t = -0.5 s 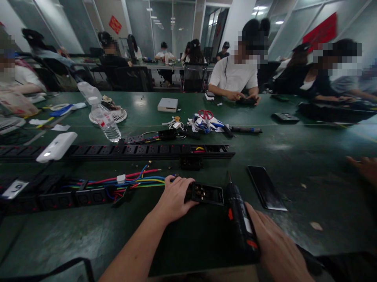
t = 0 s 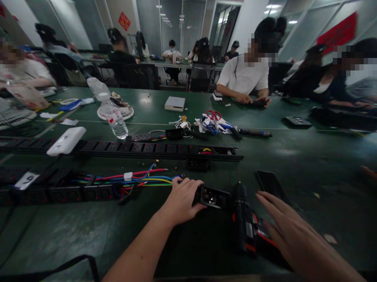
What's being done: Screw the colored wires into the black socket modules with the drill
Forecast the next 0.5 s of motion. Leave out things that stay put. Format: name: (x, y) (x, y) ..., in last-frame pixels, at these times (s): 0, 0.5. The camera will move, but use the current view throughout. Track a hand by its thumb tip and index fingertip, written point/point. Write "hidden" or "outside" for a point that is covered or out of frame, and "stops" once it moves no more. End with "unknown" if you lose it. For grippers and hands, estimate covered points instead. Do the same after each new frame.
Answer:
black socket module with colored wires: (212, 197) (202, 197)
right hand: (260, 222)/(252, 197) (205, 208)/(201, 187)

